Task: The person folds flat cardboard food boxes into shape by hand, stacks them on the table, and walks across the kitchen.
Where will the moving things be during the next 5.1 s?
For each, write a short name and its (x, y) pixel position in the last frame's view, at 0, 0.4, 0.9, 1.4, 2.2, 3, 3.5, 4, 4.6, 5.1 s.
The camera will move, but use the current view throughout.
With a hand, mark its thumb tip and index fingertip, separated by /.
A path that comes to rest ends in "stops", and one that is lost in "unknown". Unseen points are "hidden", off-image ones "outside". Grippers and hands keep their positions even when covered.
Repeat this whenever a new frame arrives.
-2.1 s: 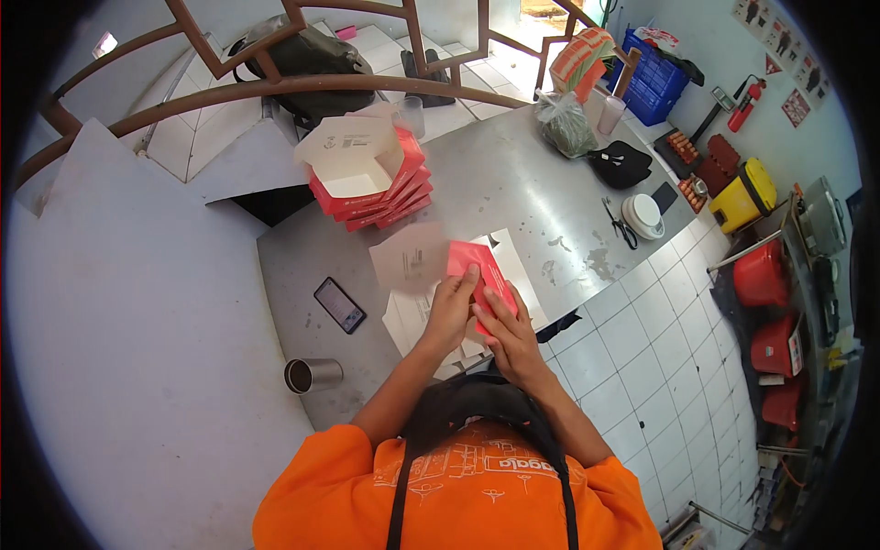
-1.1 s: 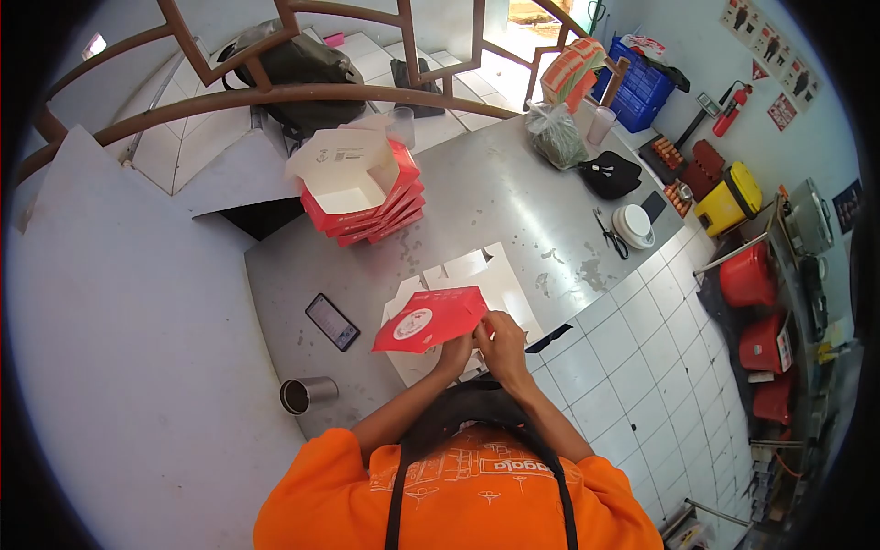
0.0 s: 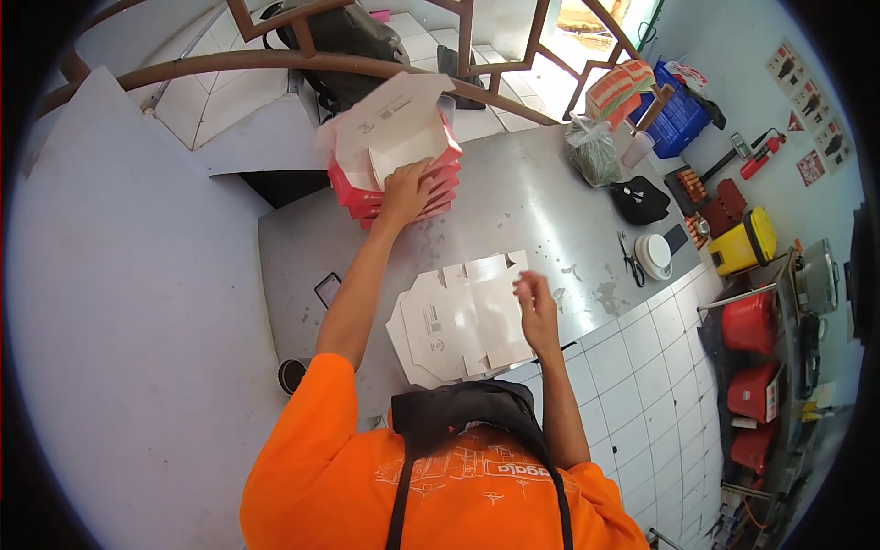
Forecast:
red and white cardboard food box: (393, 135) (417, 149) stops
red and white cardboard food box: (462, 316) (462, 316) (505, 338) (523, 357) (607, 394) (577, 418) (573, 389) (565, 373) (545, 358) (527, 329)
left hand: (429, 178)/(428, 155) (517, 365)/(514, 325) (504, 318)/(499, 320) (465, 254)/(487, 254) (534, 336)/(533, 322) (537, 351)/(547, 345) (546, 362)/(549, 347) (503, 320)/(524, 303) (522, 331)/(532, 336) (511, 361)/(533, 342)
right hand: (518, 287)/(522, 274) (528, 326)/(547, 316) (566, 316)/(566, 316) (506, 347)/(515, 344) (543, 357)/(547, 350) (539, 367)/(548, 361) (521, 386)/(563, 332) (538, 383)/(542, 349) (530, 371)/(544, 343) (533, 341)/(536, 330)

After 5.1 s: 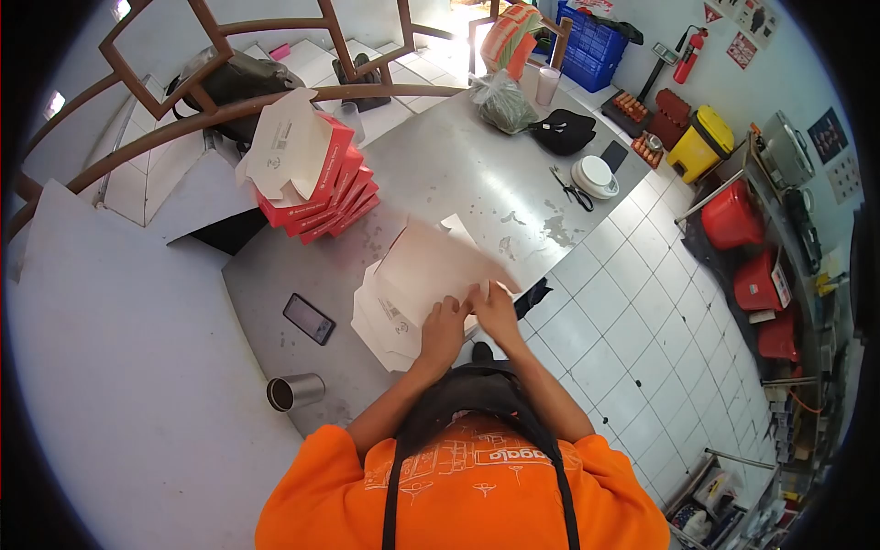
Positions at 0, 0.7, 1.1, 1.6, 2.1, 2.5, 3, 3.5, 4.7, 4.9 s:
red and white cardboard food box: (440, 272) (391, 318) (399, 293) (243, 181) (258, 148) (270, 148) (276, 151) (284, 161) stops
red and white cardboard food box: (392, 319) (392, 319) (392, 319) (392, 319) (392, 319) (392, 319) (392, 319) (414, 290) (436, 285) (439, 288)
left hand: (458, 315)/(472, 290) (431, 307)/(427, 297) (437, 307)/(442, 287) (284, 222)/(294, 199) (279, 189)/(287, 181) (285, 185)/(293, 174) (290, 190)/(291, 175) (479, 331)/(463, 297) (431, 245)/(451, 255) (431, 254)/(444, 267)
right hand: (473, 289)/(476, 279) (441, 302)/(442, 295) (443, 278)/(444, 268) (376, 195)/(372, 166) (326, 146)/(310, 133) (373, 179)/(374, 158) (492, 278)/(506, 259) (484, 281)/(492, 273) (462, 298)/(475, 274) (454, 326)/(459, 299)

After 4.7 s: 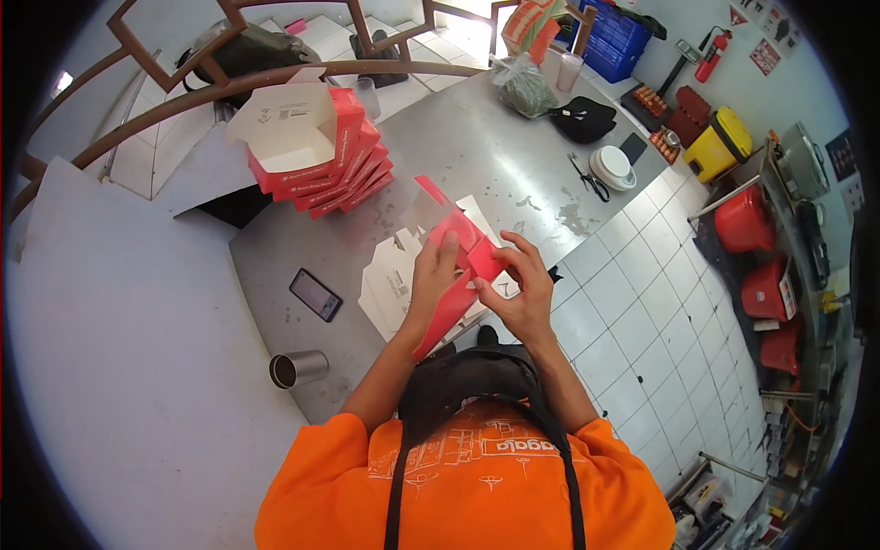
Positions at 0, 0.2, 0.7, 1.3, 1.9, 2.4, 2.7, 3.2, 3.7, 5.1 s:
red and white cardboard food box: (454, 268) (453, 272) (420, 257) (430, 289) (427, 262) (481, 285) (462, 269) (436, 255) (418, 292) (279, 109)
left hand: (448, 225)/(467, 237) (446, 235)/(459, 249) (480, 277)/(483, 260) (460, 270)/(474, 264) (471, 283)/(482, 269) (469, 258)/(471, 248) (484, 269)/(498, 271) (479, 276)/(471, 275) (463, 308)/(466, 295) (474, 320)/(469, 278)
right hand: (476, 282)/(492, 259) (466, 311)/(473, 283) (503, 266)/(505, 261) (477, 278)/(480, 271) (471, 308)/(494, 248) (493, 317)/(470, 288) (484, 300)/(502, 260) (467, 319)/(470, 276) (485, 302)/(476, 280) (304, 71)/(328, 51)

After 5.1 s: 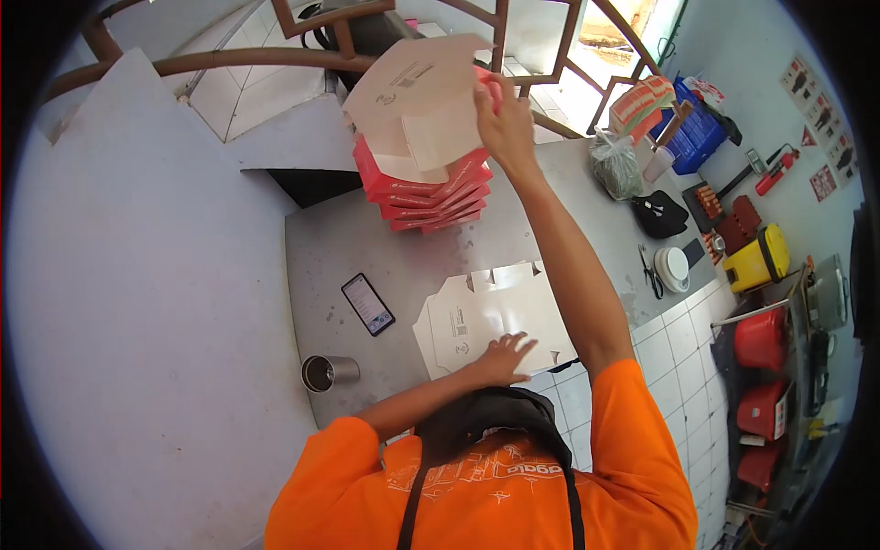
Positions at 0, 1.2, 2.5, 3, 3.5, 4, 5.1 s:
red and white cardboard food box: (492, 319) (489, 319) (561, 332) (558, 346) (579, 345) (589, 327) (560, 343)
left hand: (527, 380)/(534, 340) (521, 327)/(519, 334) (562, 306)/(569, 310) (577, 337)/(575, 344) (576, 326)/(587, 327) (586, 340)/(590, 339) (563, 347)/(575, 346)
right hand: (474, 91)/(496, 80) (554, 207)/(564, 193) (556, 366)/(580, 351) (568, 377)/(574, 372) (566, 382)/(584, 355) (585, 362)/(597, 353) (572, 357)/(588, 340)

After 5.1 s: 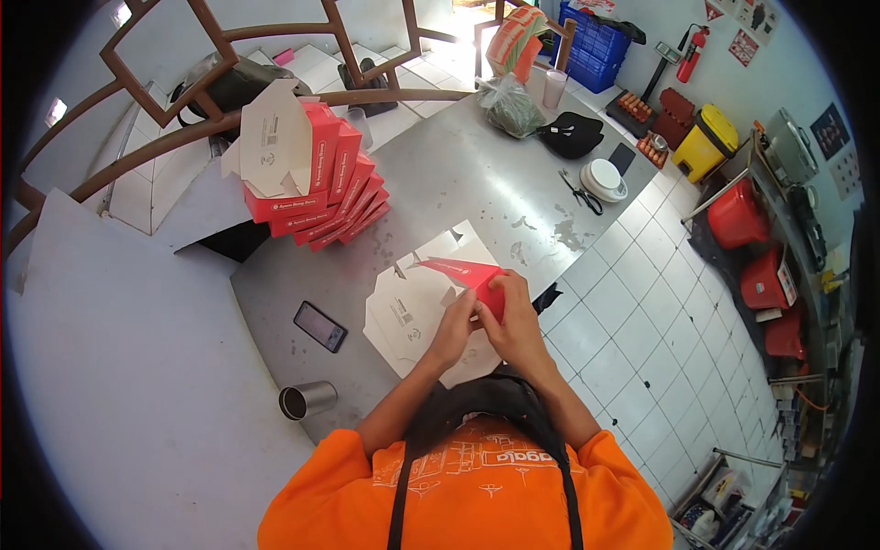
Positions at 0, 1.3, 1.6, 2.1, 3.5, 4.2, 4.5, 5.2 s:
red and white cardboard food box: (465, 296) (492, 273) (489, 274) (454, 290) (452, 324) (440, 295) (236, 172) (273, 145)
left hand: (476, 298)/(492, 293) (523, 345)/(529, 315) (519, 321)/(532, 282) (471, 278)/(487, 278) (479, 310)/(488, 312) (457, 337)/(472, 325) (284, 210)/(291, 198) (325, 191)/(322, 171)
right hand: (484, 305)/(492, 282) (516, 319)/(533, 267) (536, 281)/(559, 246) (507, 303)/(508, 265) (495, 311)/(495, 305) (507, 294)/(498, 287) (485, 301)/(480, 298) (498, 308)/(513, 284)

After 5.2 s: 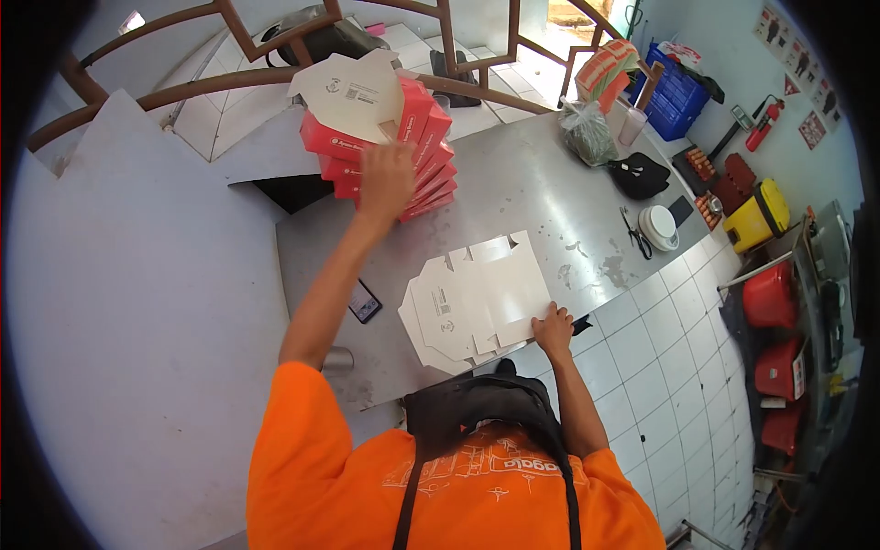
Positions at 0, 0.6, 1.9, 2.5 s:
left hand: (407, 165)/(410, 144) (514, 347)/(515, 324) (693, 439)/(687, 435) (761, 450)/(760, 444)
right hand: (534, 323)/(554, 304) (534, 314)/(541, 311) (654, 488)/(647, 489) outside

